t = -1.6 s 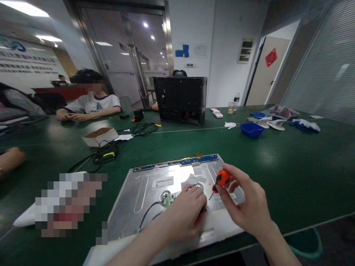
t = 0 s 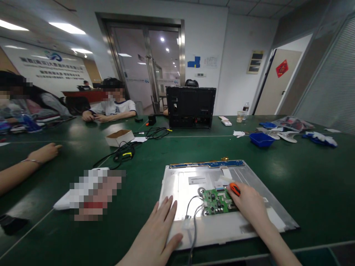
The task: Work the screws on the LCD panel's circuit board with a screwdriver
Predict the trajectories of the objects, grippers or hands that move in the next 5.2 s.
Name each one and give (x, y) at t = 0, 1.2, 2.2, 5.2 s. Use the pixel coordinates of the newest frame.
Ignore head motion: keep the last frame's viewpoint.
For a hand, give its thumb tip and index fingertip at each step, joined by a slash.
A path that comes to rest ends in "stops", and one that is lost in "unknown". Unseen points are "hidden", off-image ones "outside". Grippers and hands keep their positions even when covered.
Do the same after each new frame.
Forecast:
orange and black screwdriver: (235, 189) (269, 169) hidden (229, 215)
silver LCD panel: (219, 199) (264, 183) (275, 176) (271, 189)
green circuit board with cables: (219, 201) (267, 185) hidden (184, 203)
left hand: (176, 234)/(178, 204) (250, 204)/(233, 183) (269, 192)/(250, 175) unknown
right hand: (230, 187)/(231, 192) (259, 168)/(267, 174) unknown

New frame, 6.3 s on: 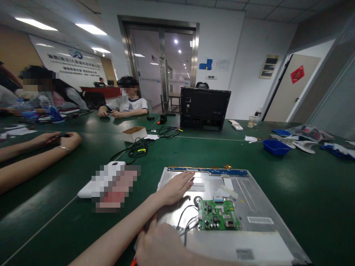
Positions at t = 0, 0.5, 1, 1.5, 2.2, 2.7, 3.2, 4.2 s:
orange and black screwdriver: (134, 261) (224, 209) (223, 196) (220, 183) (212, 173) (184, 179) (170, 208) (174, 196)
silver LCD panel: (215, 211) (197, 206) (195, 202) stops
left hand: (192, 183)/(196, 175) (182, 182)/(185, 173) (178, 180)/(182, 171) (174, 177)/(177, 178) (177, 180)/(179, 184) (176, 181)/(179, 184) stops
right hand: outside/(143, 256) (220, 214)/(218, 212) (220, 201)/(219, 201) (215, 188)/(215, 188) (210, 177)/(209, 179) (182, 185)/(180, 182) (170, 215)/(170, 211) (176, 200)/(170, 196)

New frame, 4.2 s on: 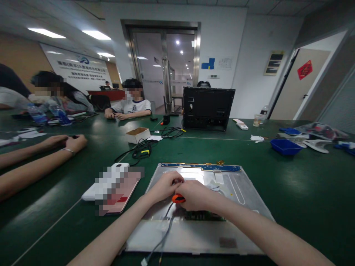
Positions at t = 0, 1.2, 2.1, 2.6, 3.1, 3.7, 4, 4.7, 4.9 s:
orange and black screwdriver: (179, 199) (224, 206) (230, 189) (231, 199) (230, 187) (231, 188) (233, 190) (230, 202) (231, 202)
green circuit board with cables: (204, 215) (207, 207) (206, 186) (208, 207) (207, 206) (208, 204) (210, 207) stops
left hand: (180, 185)/(183, 187) (182, 202)/(186, 196) (188, 189)/(184, 197) (186, 204)/(193, 198) (188, 204)/(192, 196) (190, 203)/(193, 195) (191, 206)/(194, 198) (186, 186)/(189, 182) (188, 193)/(189, 187)
right hand: (181, 203)/(175, 198) (226, 210)/(213, 198) (223, 190)/(219, 191) (229, 200)/(220, 201) (224, 190)/(218, 183) (227, 189)/(220, 184) (229, 190)/(222, 186) (223, 207)/(215, 197) (223, 206)/(216, 198)

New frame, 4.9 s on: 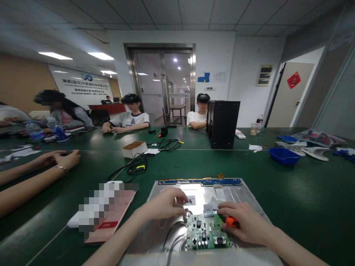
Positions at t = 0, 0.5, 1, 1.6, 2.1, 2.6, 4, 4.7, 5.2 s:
orange and black screwdriver: (232, 222) (239, 216) (229, 189) (229, 190) (229, 189) (228, 190) (228, 190) (229, 190) (219, 180)
left hand: (185, 214)/(187, 207) (189, 221)/(191, 213) (184, 201)/(184, 200) (181, 206)/(182, 205) (183, 207)/(183, 210) (189, 217)/(189, 216) stops
right hand: (224, 228)/(216, 218) (227, 215)/(220, 213) (227, 171)/(220, 190) stops

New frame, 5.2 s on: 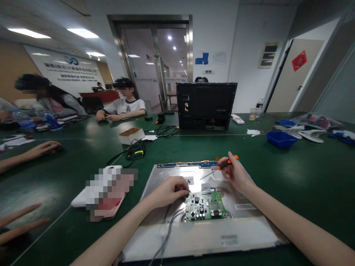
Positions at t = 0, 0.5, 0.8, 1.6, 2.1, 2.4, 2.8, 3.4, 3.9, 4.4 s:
orange and black screwdriver: (215, 161) (205, 151) (206, 159) (192, 166) (191, 167) stops

